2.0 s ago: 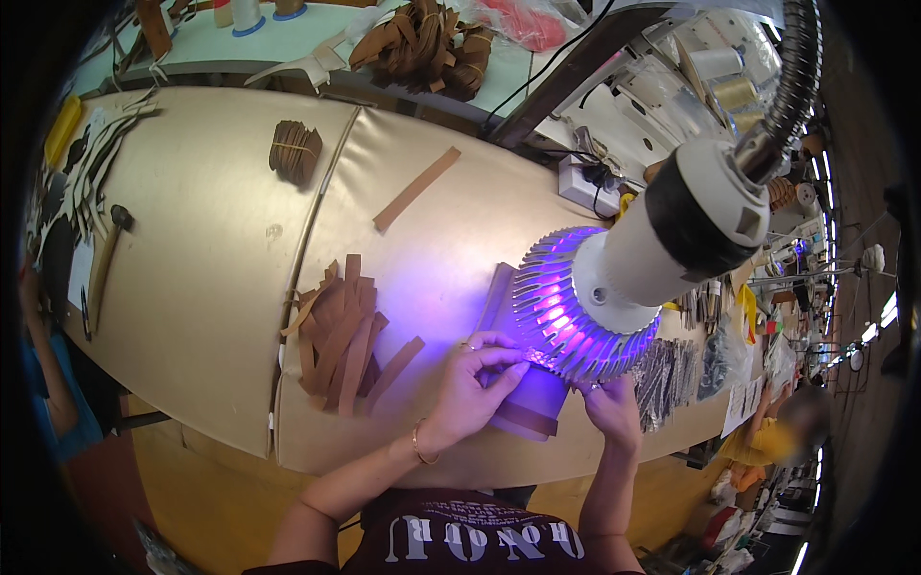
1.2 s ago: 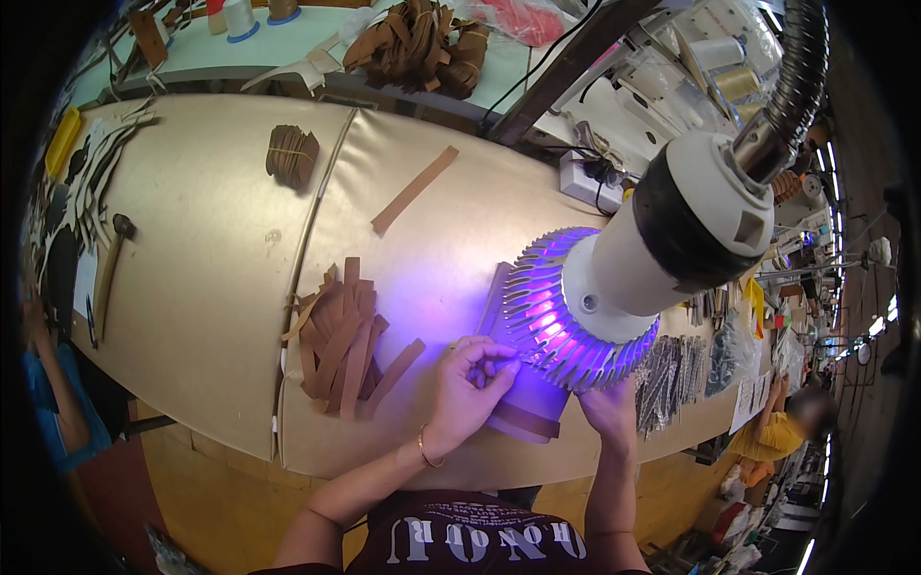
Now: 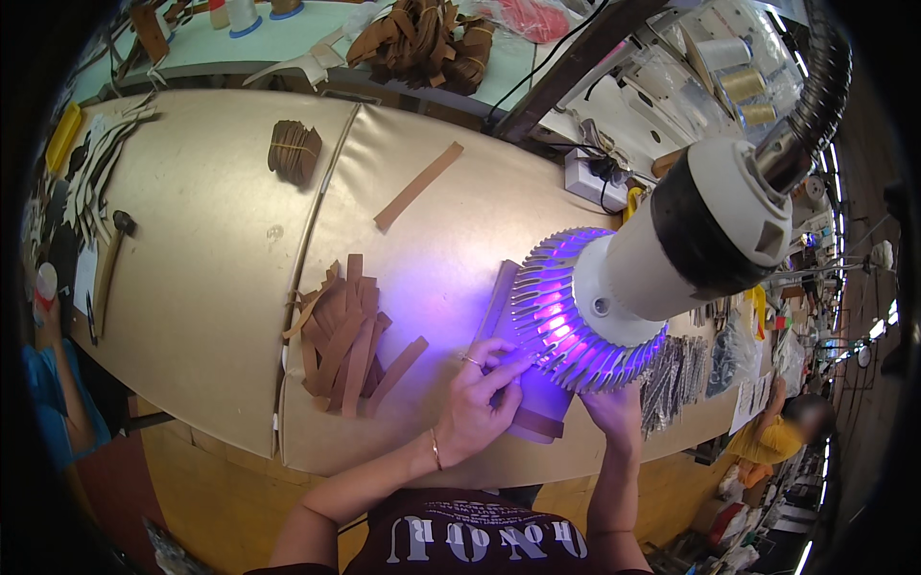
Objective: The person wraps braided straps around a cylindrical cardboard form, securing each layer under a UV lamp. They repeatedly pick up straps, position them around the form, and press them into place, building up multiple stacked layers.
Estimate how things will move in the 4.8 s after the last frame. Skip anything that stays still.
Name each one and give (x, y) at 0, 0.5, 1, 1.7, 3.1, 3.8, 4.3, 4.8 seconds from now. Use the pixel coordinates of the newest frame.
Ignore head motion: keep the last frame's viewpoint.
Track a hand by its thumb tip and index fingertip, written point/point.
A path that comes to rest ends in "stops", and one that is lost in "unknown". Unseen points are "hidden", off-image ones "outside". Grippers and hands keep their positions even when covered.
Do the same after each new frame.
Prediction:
silver braided strap: hidden hidden (558, 363) (543, 368) (525, 358) (567, 435) (552, 409) (570, 403)
left hand: (515, 382)/(530, 357) (518, 398)/(528, 359) (519, 404)/(544, 370) (511, 404)/(524, 371) (504, 398)/(518, 365) (542, 443)/(535, 361) (559, 417)/(556, 382) (579, 400)/(578, 370)
right hand: (560, 368)/(583, 327) (554, 364)/(577, 343) (588, 363)/(593, 371) (576, 372)/(567, 380) (546, 355)/(534, 366) (588, 451)/(606, 433) (579, 422)/(579, 421) (583, 420)/(572, 429)

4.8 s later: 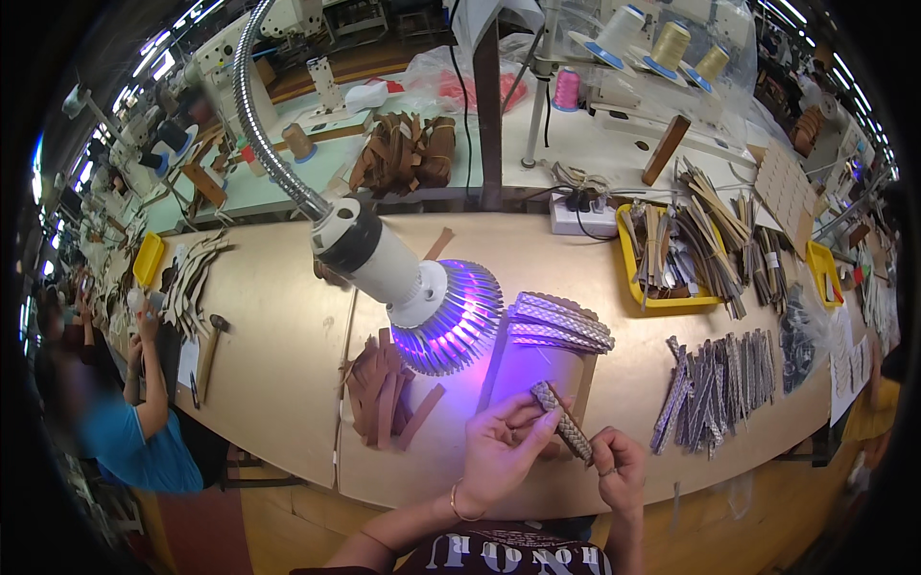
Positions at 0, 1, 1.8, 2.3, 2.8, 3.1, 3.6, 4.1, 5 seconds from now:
silver braided strap: (564, 424) (580, 420) (580, 415) (563, 426) (557, 422) (558, 429) (559, 441) (559, 437) (555, 445)
left hand: (552, 415)/(555, 389) (565, 419)/(570, 396) (562, 423)/(562, 401) (546, 429)/(538, 402) (537, 420)/(503, 375) (531, 419)/(503, 374) (534, 421)/(503, 376) (540, 421)/(500, 374) (546, 453)/(538, 423)
right hand: (594, 443)/(588, 454) (601, 443)/(599, 447) (604, 437)/(591, 437) (595, 438)/(579, 439) (588, 439)/(576, 426) (590, 444)/(598, 432) (588, 456)/(594, 446) (591, 458)/(585, 465) (561, 463)/(577, 449)

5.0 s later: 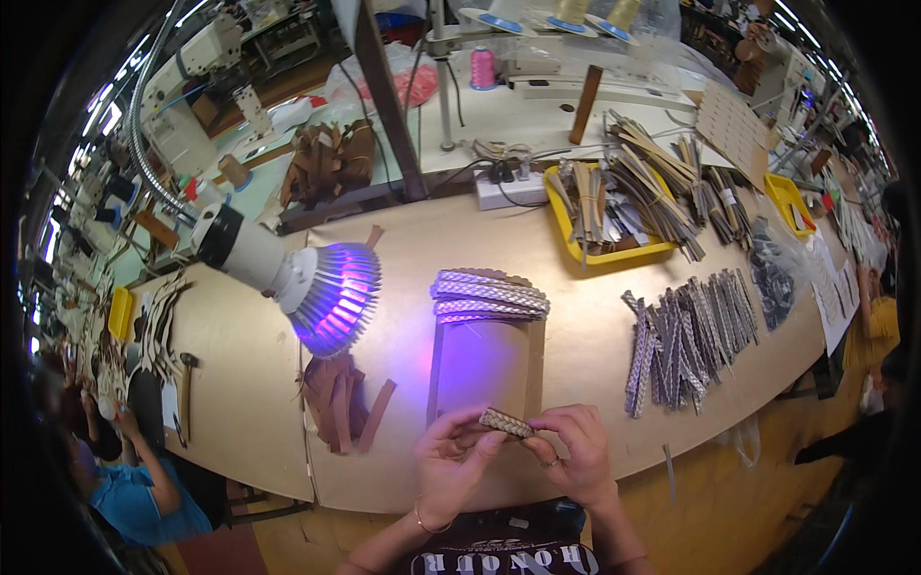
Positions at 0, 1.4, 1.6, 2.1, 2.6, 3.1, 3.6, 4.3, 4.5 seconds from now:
silver braided strap: (508, 424) (506, 422) (508, 423) (538, 430) (540, 425) (524, 428) (518, 433) (610, 411) (640, 406)
brown leather backing strip: hidden hidden hidden hidden hidden hidden hidden (525, 431) (505, 407)
left hand: (497, 434)/(484, 404) (486, 430)/(485, 419) (489, 430)/(488, 419) (525, 443)/(525, 428) (526, 439)/(526, 424) (511, 440)/(511, 428) (509, 444)/(507, 432) (491, 429)/(496, 425) (487, 414)/(493, 411)
right hand: (522, 443)/(535, 426) (523, 443)/(537, 428) (519, 448)/(537, 428) (532, 445)/(547, 420) (540, 438)/(548, 422) (532, 437)/(535, 423) (529, 438)/(533, 428) (633, 395)/(610, 391) (663, 383)/(639, 375)

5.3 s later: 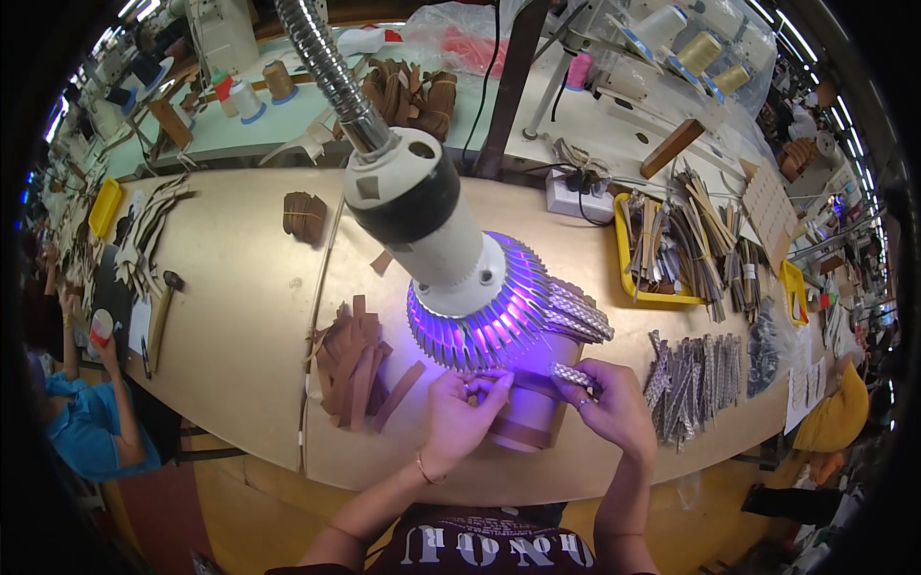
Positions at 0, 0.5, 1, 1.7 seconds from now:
silver braided strap: (574, 377) (562, 385) (541, 382) (548, 383)
brown leather backing strip: (532, 382) (551, 392) hidden hidden
left hand: (505, 382)/(498, 364) (502, 396)/(501, 384) (511, 406)/(516, 382) (516, 408)/(519, 384)
right hand: (560, 387)/(569, 381) (575, 391)/(582, 369) (560, 387)/(572, 359) (568, 395)/(577, 361)

